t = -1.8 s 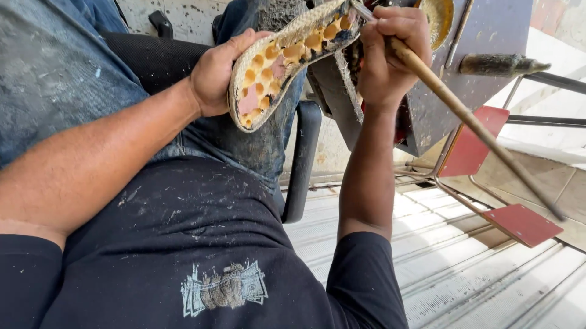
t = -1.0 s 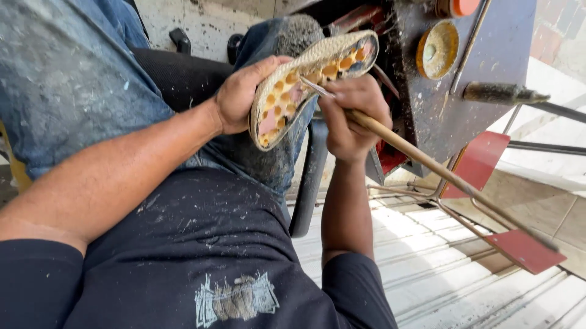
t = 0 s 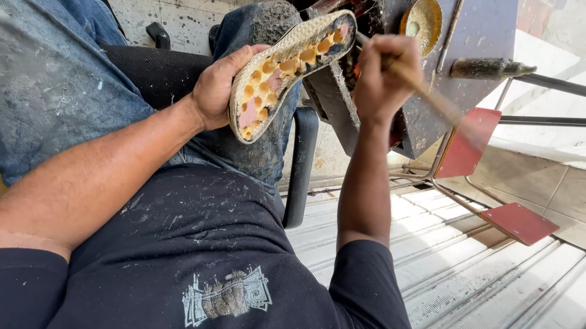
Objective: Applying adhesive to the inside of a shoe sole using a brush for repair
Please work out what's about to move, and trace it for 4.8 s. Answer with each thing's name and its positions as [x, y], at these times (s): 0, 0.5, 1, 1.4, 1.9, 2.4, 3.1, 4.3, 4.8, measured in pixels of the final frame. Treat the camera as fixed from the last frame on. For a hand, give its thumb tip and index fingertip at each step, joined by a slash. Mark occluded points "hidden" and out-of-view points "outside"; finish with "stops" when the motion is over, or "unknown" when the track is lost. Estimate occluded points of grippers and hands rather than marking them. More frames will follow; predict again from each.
woven-edged shoe with honeycomb sole: [285, 69] [284, 64] [281, 67] [286, 60] [280, 63] stops
long wooden-handled brush: [428, 93] [418, 154] [378, 156] [519, 81] [500, 32] [423, 137] [337, 169] [378, 111] [371, 153]
left hand: [245, 49]/[272, 50] [244, 48]/[270, 49] [245, 51]/[273, 53] [244, 37]/[281, 46] [233, 40]/[277, 61] [231, 38]/[278, 62] [229, 36]/[274, 65] [232, 43]/[277, 62] [233, 42]/[278, 62]
right hand: [371, 42]/[375, 54] [302, 85]/[306, 94] [347, 54]/[347, 66] [432, 40]/[440, 38] [433, 21]/[441, 29] [337, 81]/[347, 86] [281, 66]/[284, 71] [328, 44]/[330, 57] [296, 57]/[301, 65]

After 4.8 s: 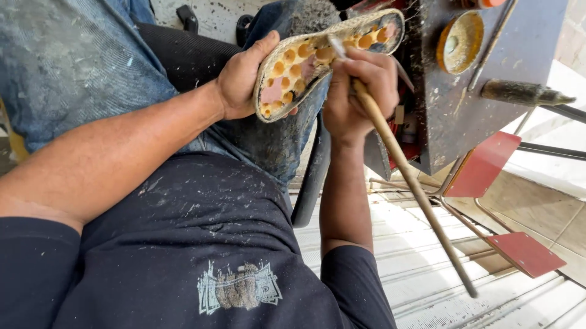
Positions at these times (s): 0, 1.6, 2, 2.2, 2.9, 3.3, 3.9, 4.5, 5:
long wooden-handled brush: [403, 166] [571, 80] [561, 93] [557, 99] [557, 50] [554, 97] [389, 143] [397, 149] [354, 180]
left hand: [275, 34]/[316, 61] [274, 36]/[311, 61] [275, 39]/[311, 65] [276, 35]/[312, 61] [277, 36]/[314, 63] [272, 34]/[313, 64] [276, 26]/[309, 74] [277, 28]/[310, 70] [276, 30]/[318, 68]
right hand: [341, 57]/[344, 66] [471, 48]/[475, 55] [466, 44]/[474, 61] [464, 46]/[472, 61] [480, 34]/[486, 43] [496, 41]/[501, 48] [289, 90]/[297, 95] [281, 90]/[286, 98] [310, 68]/[311, 74]

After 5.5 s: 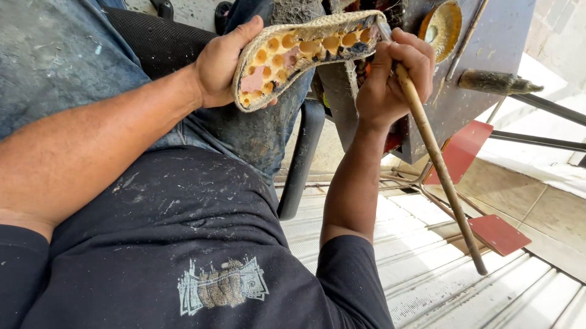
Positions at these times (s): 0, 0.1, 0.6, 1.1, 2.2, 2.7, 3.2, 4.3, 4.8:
woven-edged shoe with honeycomb sole: [304, 53] [304, 56] [306, 46] [306, 54] [303, 58] [284, 65] [288, 52] [298, 44] [302, 45]
long wooden-handled brush: [432, 148] [425, 141] [389, 143] [381, 128] [445, 156] [539, 105] [526, 68] [366, 105] [374, 139]
left hand: [255, 22]/[296, 55] [255, 22]/[297, 54] [255, 21]/[296, 59] [254, 23]/[294, 58] [253, 29]/[295, 56] [246, 20]/[281, 60] [232, 108]/[253, 12] [259, 73]/outside [256, 68]/outside
right hand: [379, 43]/[382, 53] [384, 43]/[388, 52] [295, 55]/[301, 60] [261, 101]/[266, 107] [366, 52]/[365, 66] [463, 56]/[474, 59] [449, 40]/[458, 63] [271, 43]/[280, 47] [292, 31]/[299, 37]

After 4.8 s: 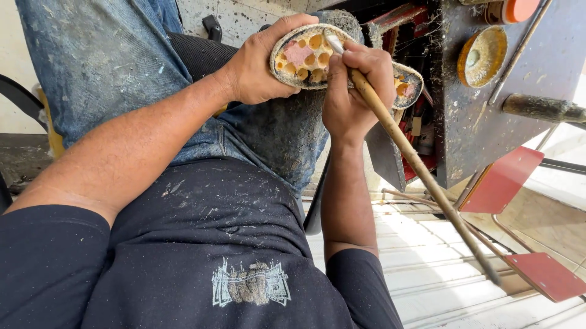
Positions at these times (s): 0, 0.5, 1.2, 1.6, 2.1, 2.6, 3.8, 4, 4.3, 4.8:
woven-edged shoe with honeycomb sole: [344, 66] [342, 66] [345, 67] [325, 72] [278, 138] [288, 140] [289, 134] stops
long wooden-handled brush: [412, 160] [417, 160] [423, 157] outside [523, 81] [518, 191] [464, 173] [423, 177] [414, 174] [424, 175]
left hand: [298, 86]/[314, 20] [297, 87]/[314, 22] [302, 87]/[316, 22] [286, 78]/[322, 40] [289, 83]/[309, 114] [299, 130]/[303, 99] [295, 138]/[299, 91] stops
right hand: [337, 54]/[343, 60] [333, 56]/[341, 61] [329, 57]/[335, 65] [516, 97]/[533, 101] [495, 59]/[505, 90] [459, 100]/[470, 112] [348, 107]/[354, 116] [344, 93]/[348, 102] [336, 101]/[336, 111] [344, 93]/[349, 99]

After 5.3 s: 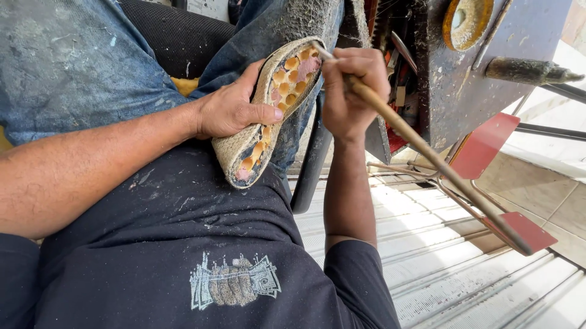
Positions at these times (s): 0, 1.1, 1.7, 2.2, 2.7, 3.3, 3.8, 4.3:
woven-edged shoe with honeycomb sole: [268, 113] [266, 112] [266, 114] [296, 59] [302, 43] [308, 33] [305, 31] [297, 48]
long wooden-handled brush: [421, 146] [415, 145] [372, 140] [583, 77] [550, 38] [576, 50] [561, 104] [451, 118]
left hand: [276, 115]/[273, 61] [274, 115]/[271, 59] [275, 113]/[279, 56] [277, 6]/[291, 13] [260, 68]/[271, 21] [273, 56]/[277, 12] [277, 53]/[284, 6] [267, 75]/[269, 28]
right hand: [327, 61]/[333, 74] [325, 61]/[331, 72] [316, 97]/[324, 113] [478, 24]/[486, 26] [483, 14]/[481, 22] [475, 18]/[487, 23] [489, 23]/[503, 24] [352, 47]/[366, 53]

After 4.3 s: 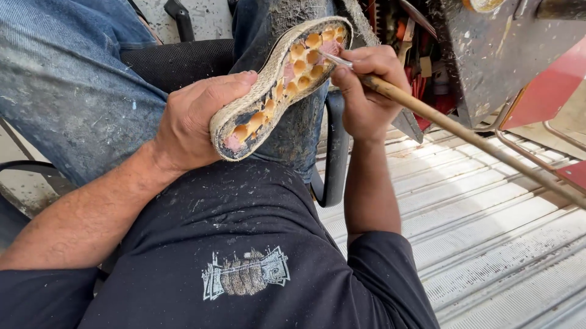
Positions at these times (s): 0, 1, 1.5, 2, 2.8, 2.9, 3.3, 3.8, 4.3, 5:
woven-edged shoe with honeycomb sole: [279, 90] [281, 86] [280, 85] [283, 86] [284, 85] [286, 87] [286, 78] [286, 66] [287, 70] [291, 72]
long wooden-handled brush: [458, 130] [447, 154] [483, 131] [450, 116] [460, 143] [451, 149] outside outside [560, 63] [419, 147]
left hand: [257, 122]/[247, 83] [255, 130]/[246, 81] [256, 117]/[246, 84] [262, 119]/[251, 84] [267, 127]/[253, 84] [269, 125]/[255, 88] [261, 103]/[252, 67] [260, 96]/[252, 60] [264, 98]/[254, 60] [263, 110]/[257, 57]
right hand: [338, 68]/[354, 72] [328, 67]/[333, 80] [358, 54]/[367, 63] [348, 59]/[353, 73] [349, 41]/[354, 50] [335, 68]/[339, 78] outside unknown

